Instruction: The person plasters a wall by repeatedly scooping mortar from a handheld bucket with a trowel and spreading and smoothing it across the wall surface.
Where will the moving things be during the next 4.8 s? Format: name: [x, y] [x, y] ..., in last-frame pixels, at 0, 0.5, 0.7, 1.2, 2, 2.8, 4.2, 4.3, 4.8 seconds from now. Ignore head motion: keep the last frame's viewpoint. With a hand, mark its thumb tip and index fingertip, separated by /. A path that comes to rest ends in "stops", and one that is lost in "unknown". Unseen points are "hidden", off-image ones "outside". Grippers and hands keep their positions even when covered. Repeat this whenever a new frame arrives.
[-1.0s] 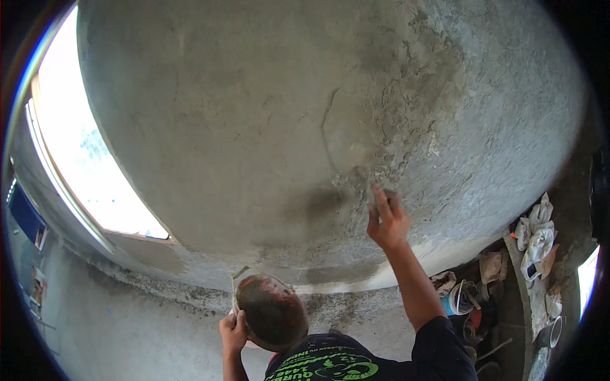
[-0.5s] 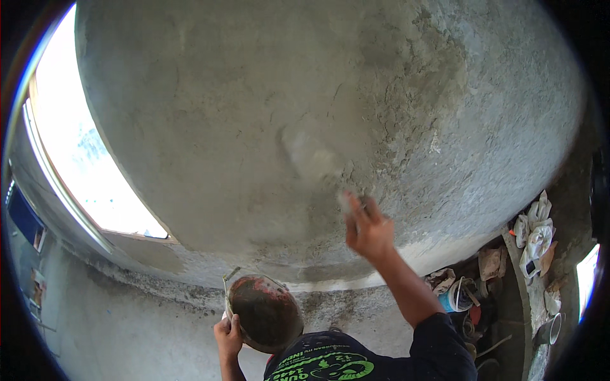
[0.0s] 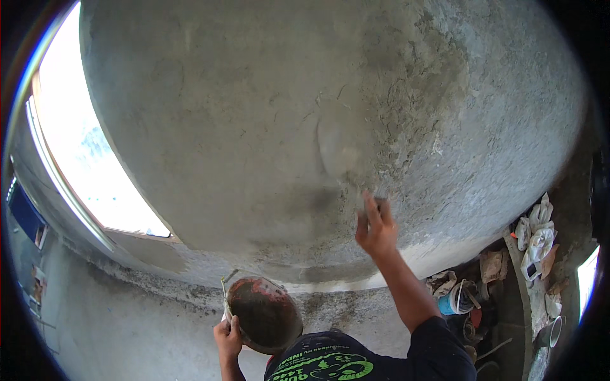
mortar-stained red bucket: [263, 313] [262, 316] [260, 317] [257, 319] [256, 319] [262, 316] [295, 319] [301, 320] [329, 312]
pointed plastering trowel: [345, 160] [306, 166] [315, 155] [348, 143] [325, 192] [382, 218] [366, 284] [357, 300] [338, 316]
left hand: [235, 318]/[239, 331] [234, 321]/[239, 329] [232, 322]/[238, 331] [230, 323]/[235, 333] [229, 322]/[235, 332] [235, 320]/[239, 332] [269, 324]/[271, 336] [277, 325]/[276, 338] [317, 321]/[311, 337]
right hand: [363, 212]/[367, 191] [341, 213]/[338, 190] [342, 212]/[343, 189] [357, 205]/[363, 183] [361, 228]/[361, 209] [390, 257]/[399, 240] [377, 300]/[382, 287] [376, 318]/[379, 302] [371, 317]/[368, 311]

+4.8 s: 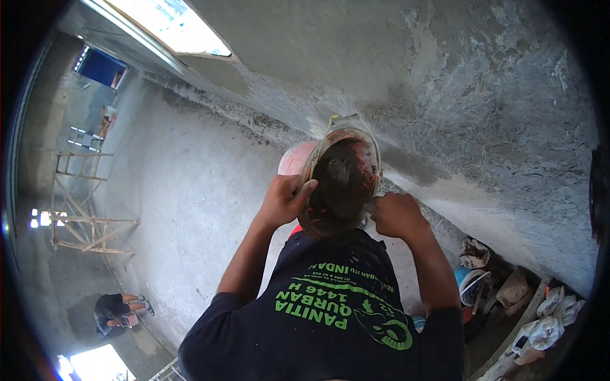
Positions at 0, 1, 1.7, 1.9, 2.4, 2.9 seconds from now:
mortar-stained red bucket: [335, 181] [328, 184] [286, 159] [278, 152] [280, 147] [296, 147]
pointed plastering trowel: [351, 195] [344, 205] [327, 182] [322, 177] [326, 159] [533, 76]
left hand: [315, 183]/[300, 197] [311, 180]/[298, 194] [272, 154]/[267, 167] [264, 148]/[259, 160] [258, 140]/[261, 141] [264, 135]/[263, 148]
right hand: [380, 222]/[384, 213] [365, 217]/[375, 220] [355, 198]/[349, 206] [349, 190]/[345, 201] [357, 185]/[346, 192] [526, 166]/[503, 126]

